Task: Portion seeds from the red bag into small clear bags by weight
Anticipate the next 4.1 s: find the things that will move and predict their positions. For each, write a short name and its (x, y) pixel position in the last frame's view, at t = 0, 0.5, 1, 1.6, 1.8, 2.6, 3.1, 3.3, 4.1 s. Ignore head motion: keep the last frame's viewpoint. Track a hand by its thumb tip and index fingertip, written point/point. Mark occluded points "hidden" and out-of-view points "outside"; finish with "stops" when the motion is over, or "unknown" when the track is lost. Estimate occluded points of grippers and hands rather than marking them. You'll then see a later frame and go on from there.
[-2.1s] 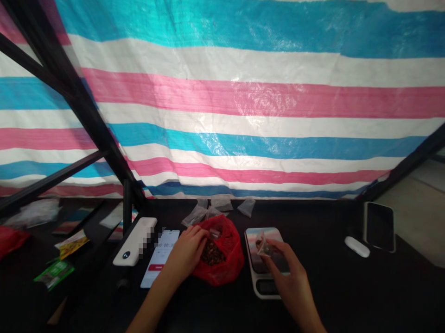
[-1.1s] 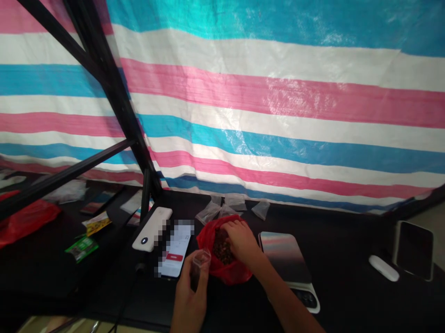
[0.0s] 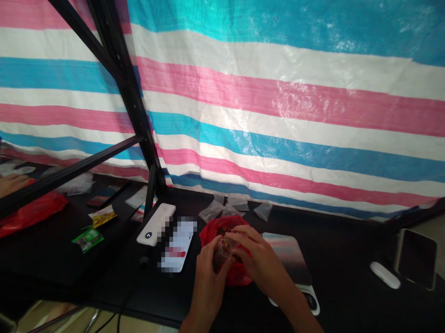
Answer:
small clear zip bag: (222, 251) (211, 246) (290, 251) (287, 256) (287, 256) (288, 255) (245, 244) (245, 247) (276, 247)
small clear plastic scoop cup: (229, 243) (225, 239) (227, 231) stops
left hand: (227, 256)/(221, 238) (217, 248)/(207, 232) (239, 286)/(248, 264) (245, 276)/(252, 257) (215, 261)/(216, 247) (219, 267)/(227, 260) stops
right hand: (237, 246)/(221, 236) (231, 248)/(226, 221) (285, 257)/(282, 243) (314, 257)/(309, 245) (318, 262)/(312, 250) (287, 258)/(290, 243) (252, 254)/(242, 237) (251, 253)/(240, 240) (277, 253)/(272, 240)

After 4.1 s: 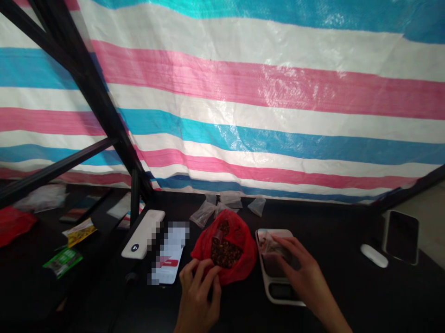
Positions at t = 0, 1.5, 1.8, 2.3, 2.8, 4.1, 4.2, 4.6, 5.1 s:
small clear zip bag: (272, 246) (280, 250) (275, 237) (240, 224) (237, 232) (241, 232) (241, 233) (243, 234) (253, 222)
left hand: (212, 276)/(220, 269) (202, 275)/(211, 268) (234, 273)/(244, 264) (232, 215)/(233, 219) (228, 223)/(231, 228) (237, 228)/(237, 228) (237, 228)/(237, 229) (240, 231)/(240, 235) (233, 229)/(238, 219)
right hand: (273, 252)/(268, 238) (288, 259)/(291, 241) (274, 241)/(275, 232) (251, 219)/(252, 218) (247, 227)/(247, 232) (246, 228)/(246, 231) (246, 228)/(245, 232) (244, 232)/(245, 236) (261, 218)/(259, 220)

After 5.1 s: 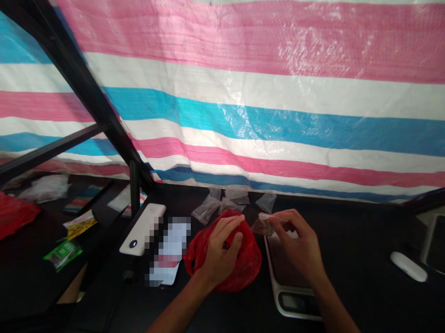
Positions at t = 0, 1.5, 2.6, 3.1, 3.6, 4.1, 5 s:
small clear zip bag: (263, 225) (278, 222) stops
small clear zip bag: (266, 201) (239, 228) (180, 242) (215, 297) (211, 296) (201, 290) (219, 275)
small clear plastic scoop cup: (221, 237) (221, 237) (221, 237) (218, 241) (225, 247) (229, 247) (219, 284)
left hand: (239, 232)/(245, 219) (242, 239)/(235, 212) (186, 246)/(171, 226) (217, 296)/(215, 282) (220, 286)/(212, 280) (206, 285)/(199, 269) (223, 278)/(220, 261)
right hand: (273, 220)/(271, 221) (240, 223)/(238, 226) outside (220, 247)/(211, 241) (233, 252)/(218, 251) (238, 250)/(222, 240) (232, 288)/(207, 289)

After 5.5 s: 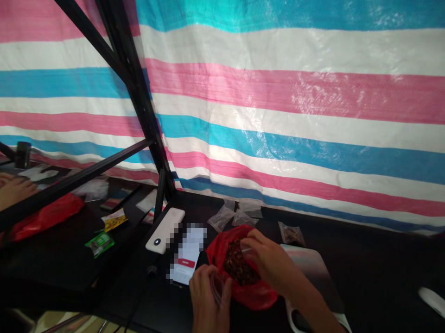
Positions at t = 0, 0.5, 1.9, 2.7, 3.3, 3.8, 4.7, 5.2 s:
small clear zip bag: (218, 288) (211, 264) (221, 270) (212, 284) (225, 282) (226, 287) (240, 238) (239, 239)
small clear plastic scoop cup: (248, 252) (244, 245) (236, 260) (239, 259) (242, 255) (244, 251) (248, 232) (246, 231)
left hand: (225, 275)/(219, 271) (219, 258)/(217, 258) (229, 264)/(226, 260) (225, 271)/(219, 276) (237, 271)/(230, 276) (236, 275)/(232, 277) (251, 236)/(244, 223) (253, 242)/(247, 226)
right hand: (250, 255)/(237, 249) (257, 247)/(241, 240) (241, 269)/(227, 258) (244, 261)/(233, 255) (251, 260)/(238, 250) (248, 257)/(238, 248) (256, 235)/(244, 231) (252, 233)/(240, 230)

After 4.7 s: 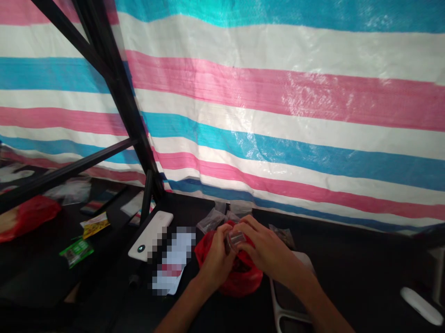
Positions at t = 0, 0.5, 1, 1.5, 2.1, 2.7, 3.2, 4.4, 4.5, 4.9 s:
small clear zip bag: (229, 244) (227, 246) (210, 238) (202, 241) (207, 240) (221, 244) (193, 243) (206, 274) (213, 264) (220, 248)
small clear plastic scoop cup: (236, 239) (235, 238) (238, 239) (224, 251) (234, 236) (229, 232) (229, 263) (224, 261) (226, 257) (234, 237)
left hand: (240, 242)/(234, 228) (242, 249)/(236, 232) (214, 235)/(210, 228) (207, 236)/(202, 230) (218, 237)/(206, 223) (231, 240)/(218, 223) (202, 231)/(190, 221) (214, 266)/(206, 242) (221, 257)/(211, 233) (232, 247)/(219, 223)
right hand: (245, 241)/(233, 237) (241, 239)/(229, 237) (248, 246)/(232, 233) (231, 258)/(221, 251) (239, 239)/(231, 236) (237, 234)/(223, 223) (235, 268)/(226, 261) (229, 262)/(221, 262) (231, 259)/(223, 258) (241, 243)/(228, 233)

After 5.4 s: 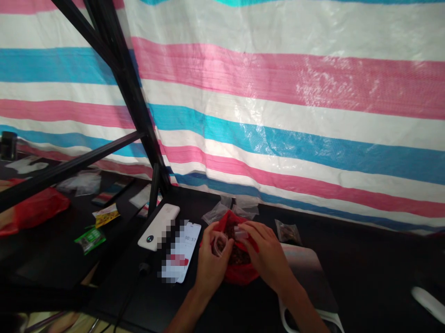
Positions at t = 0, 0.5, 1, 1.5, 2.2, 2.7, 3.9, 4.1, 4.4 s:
small clear zip bag: (219, 244) (241, 286) (303, 268) (308, 278) (308, 278) (301, 271) (219, 281) stops
small clear plastic scoop cup: (241, 233) (233, 238) (233, 238) (233, 238) (233, 238) (233, 238) hidden hidden hidden
left hand: (230, 237)/(219, 223) (251, 326)/(242, 260) (219, 235)/(219, 223) (212, 277)/(221, 275) (208, 281)/(219, 279) (222, 290)/(229, 282) (220, 261)/(219, 262) (217, 259)/(219, 259) (213, 259)/(214, 256)
right hand: (245, 237)/(238, 225) (244, 290)/(238, 266) (316, 286)/(312, 268) (380, 293)/(365, 286) (377, 295)/(361, 288) (302, 275)/(300, 264) (234, 254)/(223, 246) (241, 256)/(228, 247) (243, 249)/(230, 242)

